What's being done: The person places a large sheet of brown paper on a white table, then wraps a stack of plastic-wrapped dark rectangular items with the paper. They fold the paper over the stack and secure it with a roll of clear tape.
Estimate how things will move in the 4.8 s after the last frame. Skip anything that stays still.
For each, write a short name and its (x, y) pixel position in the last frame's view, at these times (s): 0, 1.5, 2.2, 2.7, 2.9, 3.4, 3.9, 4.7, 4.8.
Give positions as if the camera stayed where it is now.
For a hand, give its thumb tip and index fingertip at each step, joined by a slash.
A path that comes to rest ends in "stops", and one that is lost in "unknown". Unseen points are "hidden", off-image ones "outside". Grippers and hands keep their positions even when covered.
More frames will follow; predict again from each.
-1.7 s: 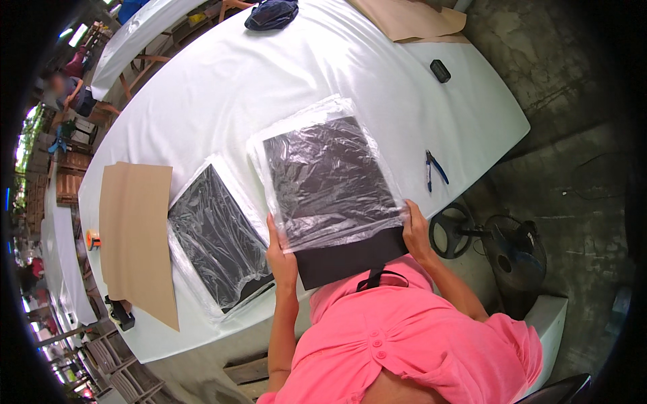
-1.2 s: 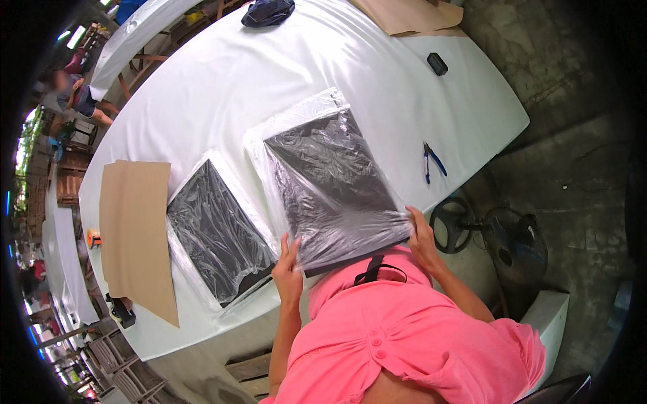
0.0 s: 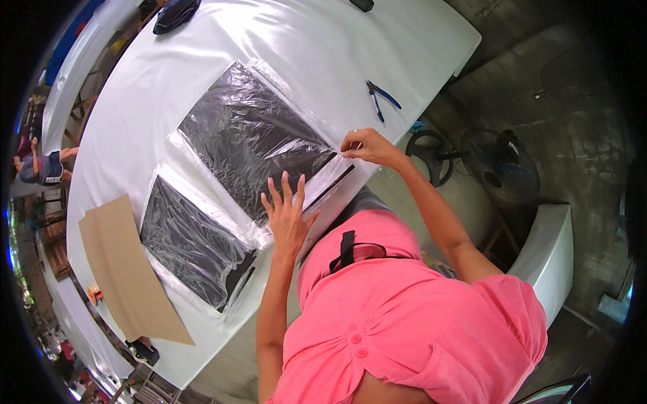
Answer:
stack of plastic-wrapped dark boards: (258, 151) (258, 144) (255, 139) (214, 136) (215, 138) (214, 128) (215, 124) (290, 77) (286, 76)
left hand: (313, 210)/(301, 178) (240, 182)/(221, 185) (240, 190)/(231, 183) (183, 207)/(188, 179) (174, 197)/(173, 178) (195, 204)/(185, 197) (213, 176)/(196, 172) (262, 93)/(254, 89) (261, 96)/(245, 89)
right hand: (346, 154)/(344, 148) (295, 111)/(311, 124) (276, 130)/(288, 115) (292, 162)/(287, 109) (292, 140)/(287, 95) (268, 102)/(275, 61) (266, 100)/(272, 85) (302, 42)/(328, 54) (299, 43)/(326, 52)

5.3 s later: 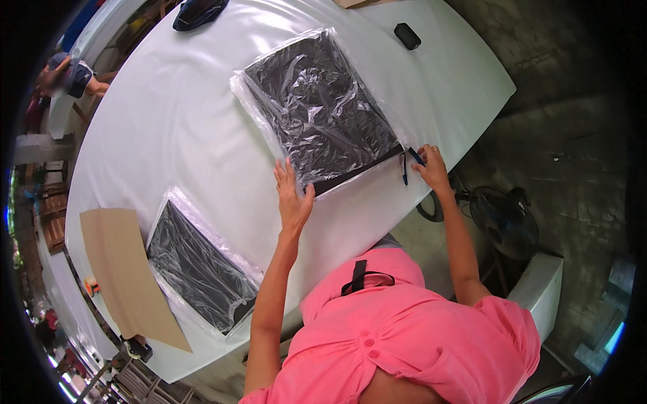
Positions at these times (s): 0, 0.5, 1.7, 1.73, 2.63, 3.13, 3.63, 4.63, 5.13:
stack of plastic-wrapped dark boards: (199, 267) (199, 267) (199, 267) (199, 267) (199, 267) (203, 267) (205, 271) (210, 257) (209, 267)
blue-handled cutters: (417, 157) (430, 145) stops
left hand: (311, 183)/(288, 158) (298, 195)/(285, 168) (227, 302)/(218, 294) (228, 303)/(217, 295) (249, 326)/(240, 316) (249, 301)/(237, 287) (251, 303)/(245, 294) (186, 299)/(179, 293) (190, 301)/(178, 296)
right hand: (416, 163)/(422, 154) (361, 174)/(353, 155) (237, 289)/(229, 283) (238, 287)/(231, 283) (277, 278)/(277, 268) (281, 272)/(286, 270) (270, 284)/(273, 270) (201, 223)/(230, 220) (194, 242)/(218, 234)

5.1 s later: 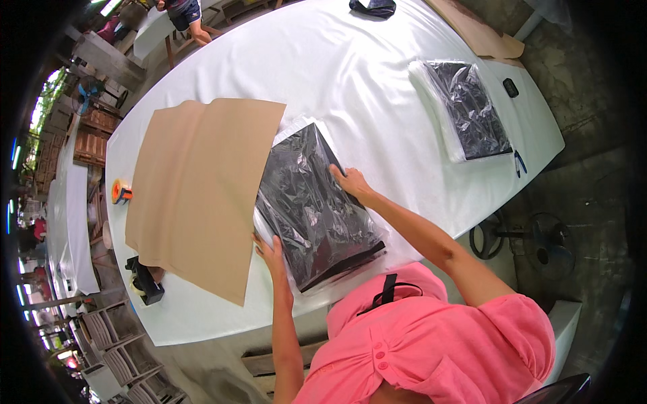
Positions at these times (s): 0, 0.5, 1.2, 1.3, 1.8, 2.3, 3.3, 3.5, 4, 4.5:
stack of plastic-wrapped dark boards: (316, 207) (324, 209) (376, 209) (382, 205) (372, 209) (381, 199) (367, 195) (366, 187) (405, 154) (481, 108)
left hand: (277, 234)/(256, 229) (283, 237)/(263, 229) (285, 213)/(274, 201) (302, 203)/(291, 189) (271, 227)/(253, 199) (302, 238)/(267, 204) (316, 236)/(275, 207) (327, 233)/(289, 206) (351, 183)/(339, 178) (487, 150)/(487, 150)
right hand: (332, 165)/(346, 176) (341, 188)/(348, 190) (410, 226)/(409, 208) (421, 236)/(420, 214) (434, 256)/(438, 220) (420, 216)/(435, 169) (420, 204)/(435, 162) (418, 203)/(420, 168) (419, 116)/(421, 119) (457, 75)/(457, 73)

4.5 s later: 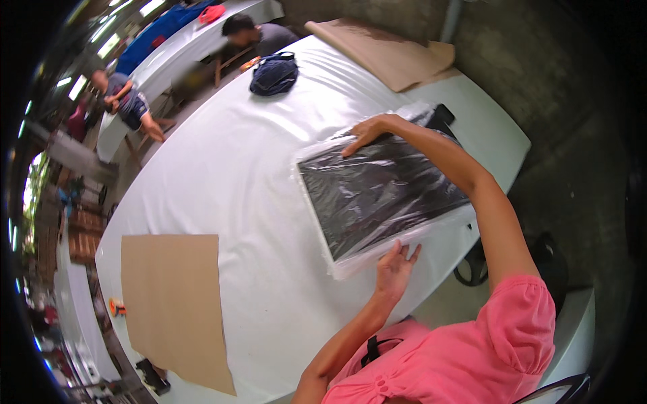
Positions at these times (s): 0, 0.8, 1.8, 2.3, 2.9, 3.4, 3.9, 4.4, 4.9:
large brown paper sheet: (174, 308) (174, 308) (168, 321) (208, 311) (232, 316) (233, 315) (235, 315) (245, 310) (248, 304)
left hand: (394, 245)/(394, 245) (293, 306)/(269, 297) (208, 371)/(201, 365) (202, 360)/(203, 356) (249, 385)/(247, 381) (241, 394)/(244, 389) (246, 396)/(253, 390) outside/(257, 402) (269, 354)/(262, 341)
right hand: (345, 159)/(359, 142) (363, 142)/(367, 130) (225, 349)/(232, 347) (307, 326)/(311, 318) (342, 307)/(336, 297) (340, 307)/(342, 300) (345, 302)/(347, 297) (345, 302)/(351, 293) (344, 302)/(351, 292)

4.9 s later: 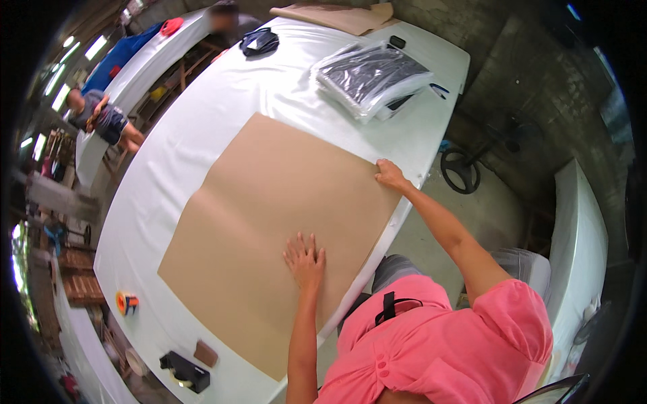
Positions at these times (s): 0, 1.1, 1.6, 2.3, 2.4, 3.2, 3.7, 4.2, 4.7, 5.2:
stack of plastic-wrapped dark boards: (371, 78) (387, 79) (408, 116) (397, 108) (376, 108) (278, 225) (257, 236) (261, 251) (253, 270) (236, 277)
left hand: (323, 250)/(312, 233) (337, 140)/(337, 141) (368, 125)/(376, 135) (376, 141)/(361, 144) (359, 155)/(339, 154) (277, 317)/(268, 299) (243, 305)/(192, 272) (190, 326)/(173, 273) (240, 311)/(188, 276) (252, 306)/(183, 266)
right hand: (377, 175)/(379, 166) (396, 119)/(392, 129) (442, 160)/(441, 167) (436, 119)/(429, 131) (421, 121)/(416, 127) (334, 186)/(328, 169) (322, 176)/(313, 140) (316, 167)/(315, 152) (301, 207)/(281, 177) (287, 240)/(274, 220)

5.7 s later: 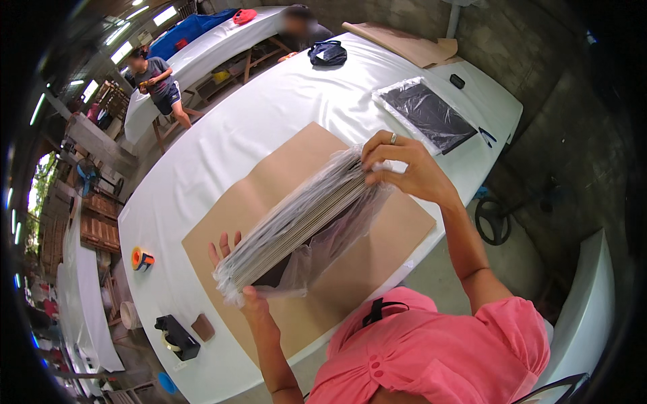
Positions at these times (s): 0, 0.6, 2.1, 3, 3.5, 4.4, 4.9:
stack of plastic-wrapped dark boards: (303, 224) (285, 241) (278, 247) (287, 247) stops
left hand: (252, 289)/(207, 242) (217, 300)/(177, 255) (210, 215)/(224, 213) (230, 244)/(227, 244) (267, 285)/(269, 281) (253, 288)/(243, 285) (258, 288)/(250, 283)
right hand: (370, 181)/(369, 157) (353, 199)/(334, 170) (270, 195)/(292, 199) (284, 198)/(301, 200) (318, 232)/(333, 235) (362, 203)/(368, 193) (395, 191)/(402, 182)

